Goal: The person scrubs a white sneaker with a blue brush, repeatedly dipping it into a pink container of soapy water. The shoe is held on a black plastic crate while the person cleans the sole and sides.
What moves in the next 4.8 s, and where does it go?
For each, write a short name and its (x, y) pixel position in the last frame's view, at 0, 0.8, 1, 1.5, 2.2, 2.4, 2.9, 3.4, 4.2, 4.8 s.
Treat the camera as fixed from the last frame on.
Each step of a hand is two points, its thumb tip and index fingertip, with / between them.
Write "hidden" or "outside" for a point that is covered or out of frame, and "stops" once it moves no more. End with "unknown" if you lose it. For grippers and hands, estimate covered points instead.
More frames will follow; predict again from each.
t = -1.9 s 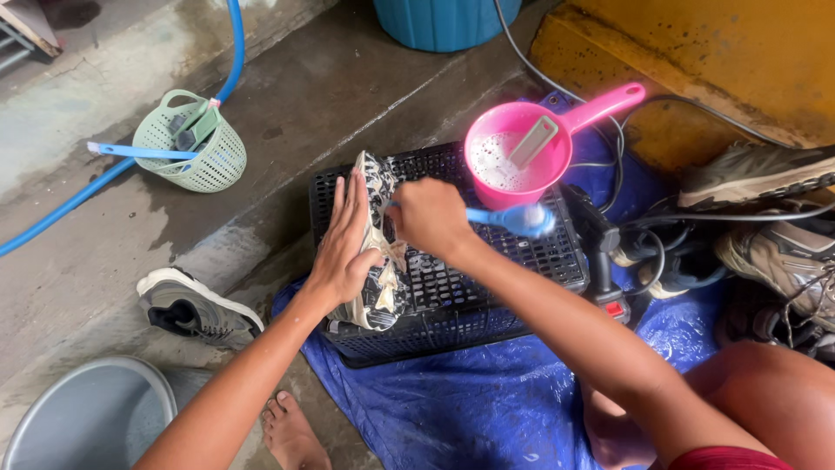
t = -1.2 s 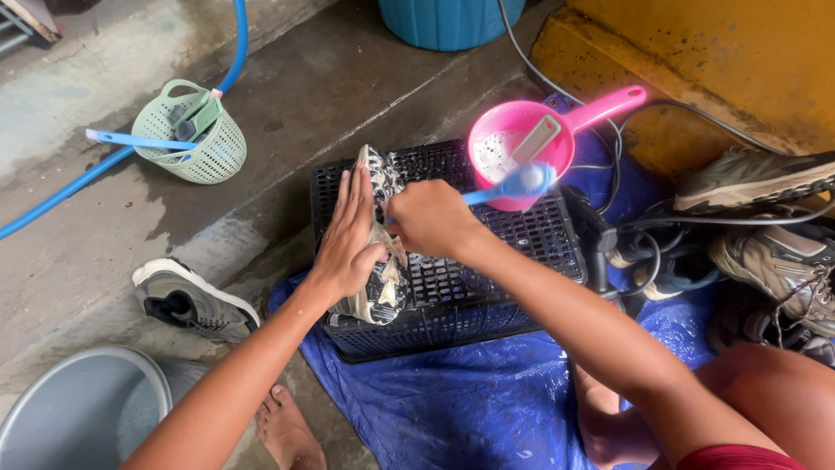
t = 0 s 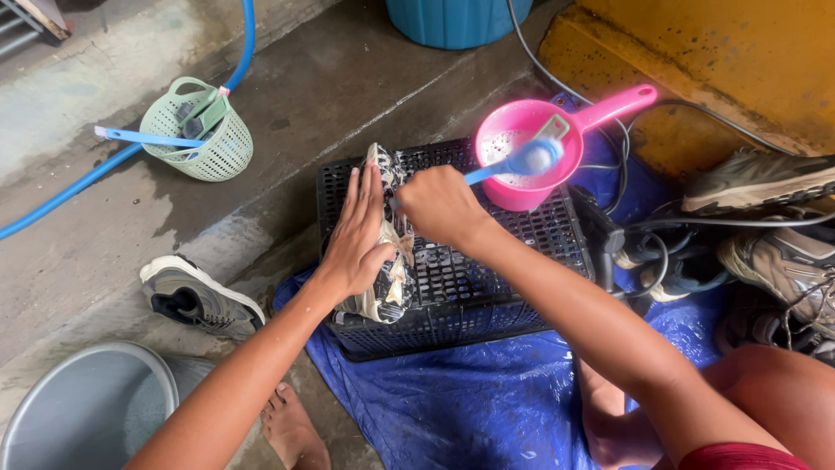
blue scrub brush with white bristles: (487, 174) (488, 201) (493, 194) (493, 177) (491, 210) (493, 206) (496, 199) (492, 200) (552, 162) (570, 172)
left hand: (391, 257)/(378, 169) (370, 260)/(383, 167) (380, 265)/(390, 173) (380, 270)/(391, 176) (379, 267)/(389, 176) (381, 267)/(391, 177) (384, 266)/(393, 178) (383, 270)/(394, 180) (389, 266)/(373, 170) (364, 259)/(400, 183)
right hand: (405, 204)/(414, 205) (408, 196)/(402, 176) (410, 216)/(409, 200) (408, 209)/(409, 194) (414, 218)/(406, 202) (417, 214)/(410, 203) (413, 206)/(411, 197) (409, 213)/(410, 201) (460, 167)/(467, 152) (502, 165)/(502, 155)

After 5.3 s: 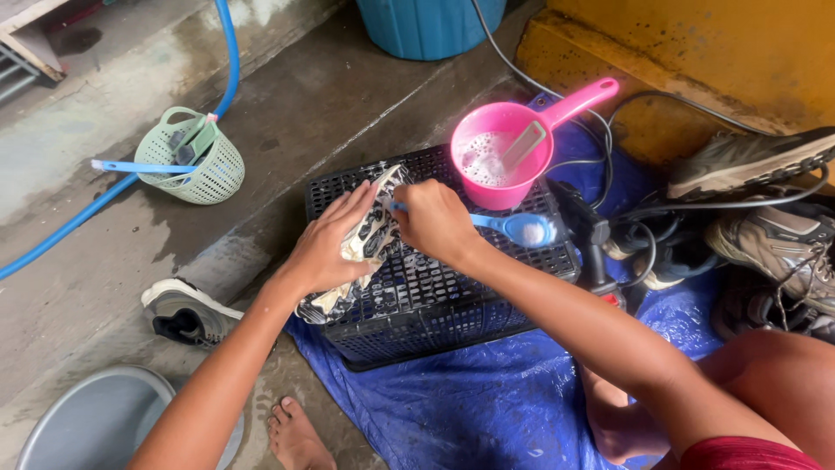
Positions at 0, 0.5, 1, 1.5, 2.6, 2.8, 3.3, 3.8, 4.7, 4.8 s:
blue scrub brush with white bristles: (480, 221) (477, 215) (471, 212) (477, 209) (470, 205) (475, 210) (491, 205) (484, 214) stops
left hand: (369, 269)/(376, 187) (371, 255)/(374, 188) (369, 255)/(371, 187) (368, 254)/(372, 185) (369, 254)/(376, 186) (369, 251)/(372, 183) (367, 253)/(371, 184) (377, 264)/(377, 189) (369, 249)/(354, 194) (346, 248)/(327, 212)
right hand: (403, 217)/(403, 210) (400, 227)/(400, 223) (391, 234)/(391, 225) (400, 222)/(396, 213) (390, 236)/(388, 227) (394, 234)/(394, 223) (408, 211)/(409, 203) (405, 219)/(406, 210) (399, 215)/(398, 205) (399, 212)/(399, 201)

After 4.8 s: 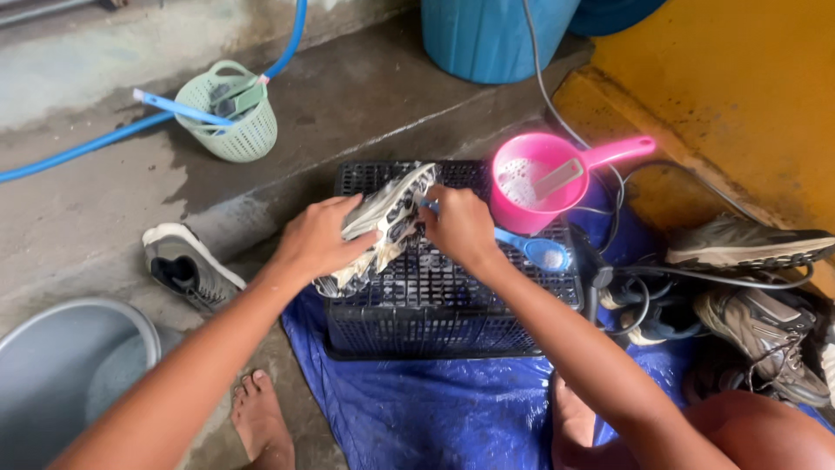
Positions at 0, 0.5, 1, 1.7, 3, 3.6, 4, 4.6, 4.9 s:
blue scrub brush with white bristles: (505, 238) (500, 239) (500, 238) (505, 233) (505, 225) (509, 216) (502, 238) (502, 228) (501, 228)
left hand: (375, 235)/(361, 197) (328, 260)/(269, 238) (250, 279)/(218, 222) (365, 268)/(352, 217) (387, 256)/(393, 204) (389, 262)/(409, 178) (387, 263)/(411, 177) (392, 263)/(413, 183) (391, 265)/(413, 185)
right hand: (428, 213)/(429, 202) (425, 211)/(428, 204) (423, 211)/(430, 204) (427, 214)/(424, 205) (422, 218)/(426, 209) (428, 212)/(427, 204) (420, 227)/(419, 212) (417, 232)/(419, 220) (423, 233)/(422, 224)

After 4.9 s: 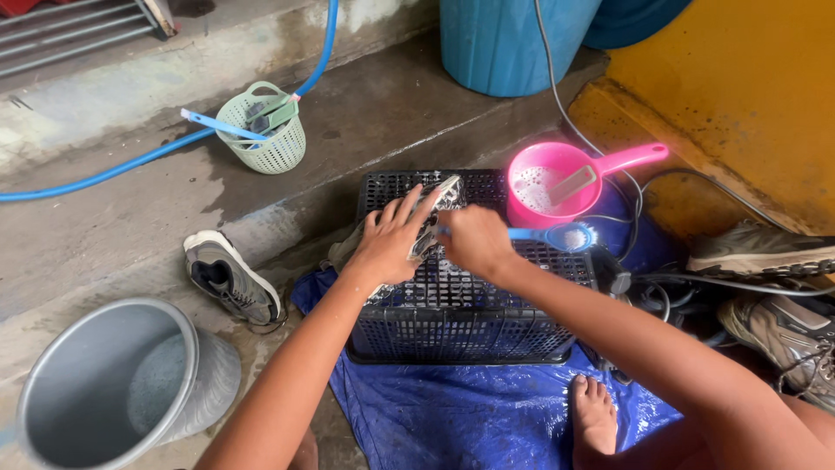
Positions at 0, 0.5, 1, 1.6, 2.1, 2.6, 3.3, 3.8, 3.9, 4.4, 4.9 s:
blue scrub brush with white bristles: (521, 234) (521, 243) (518, 248) (521, 242) (517, 257) (518, 253) (523, 236) stops

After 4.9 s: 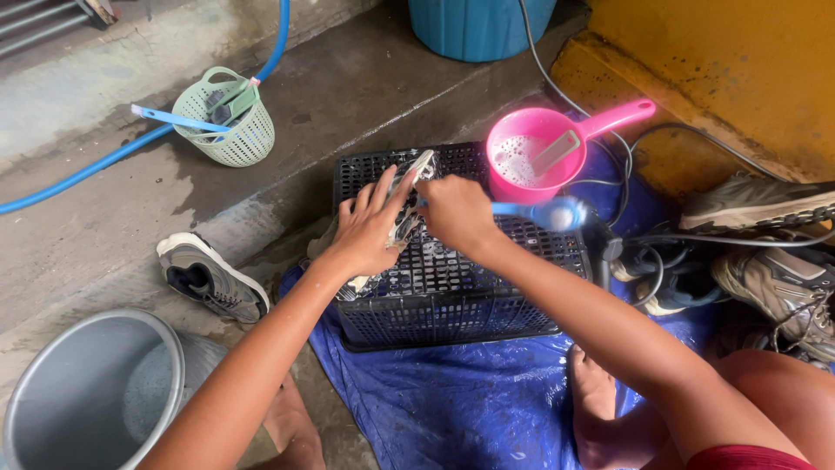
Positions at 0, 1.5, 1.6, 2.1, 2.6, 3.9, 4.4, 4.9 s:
white sneaker with black-patterned sole: (384, 223) (383, 225) (384, 225) (380, 226) (382, 224) (396, 242) stops
blue scrub brush with white bristles: (509, 209) (505, 216) (511, 211) (514, 200) (592, 139) (513, 208) (511, 207) (520, 206)
left hand: (391, 251)/(413, 172) (393, 250)/(413, 171) (394, 251)/(413, 171) (393, 250)/(412, 170) (391, 249)/(411, 171) (402, 240)/(407, 181) (404, 242)/(405, 175) (410, 248)/(415, 179)
right hand: (427, 210)/(424, 200) (425, 219)/(422, 211) (430, 207)/(431, 201) (432, 201)/(434, 194) (516, 161)/(519, 152) (435, 197)/(433, 192) stops

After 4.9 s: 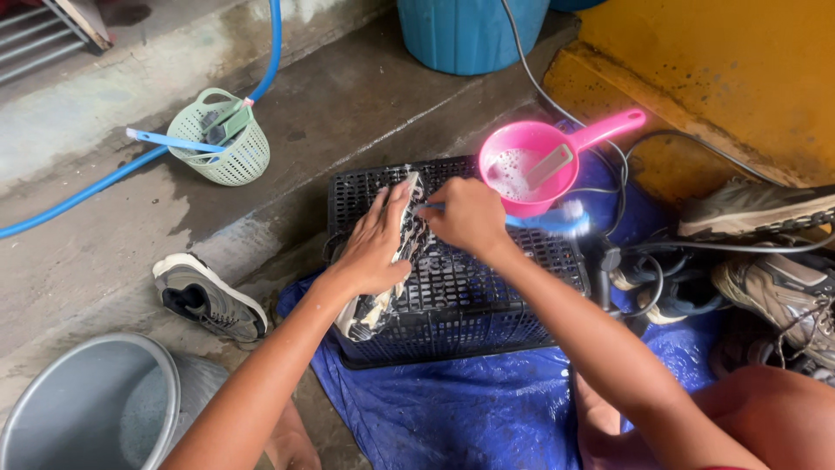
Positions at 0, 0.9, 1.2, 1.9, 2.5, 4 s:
blue scrub brush with white bristles: (514, 221) (510, 201) (504, 218) (502, 237) (511, 225) (507, 235)

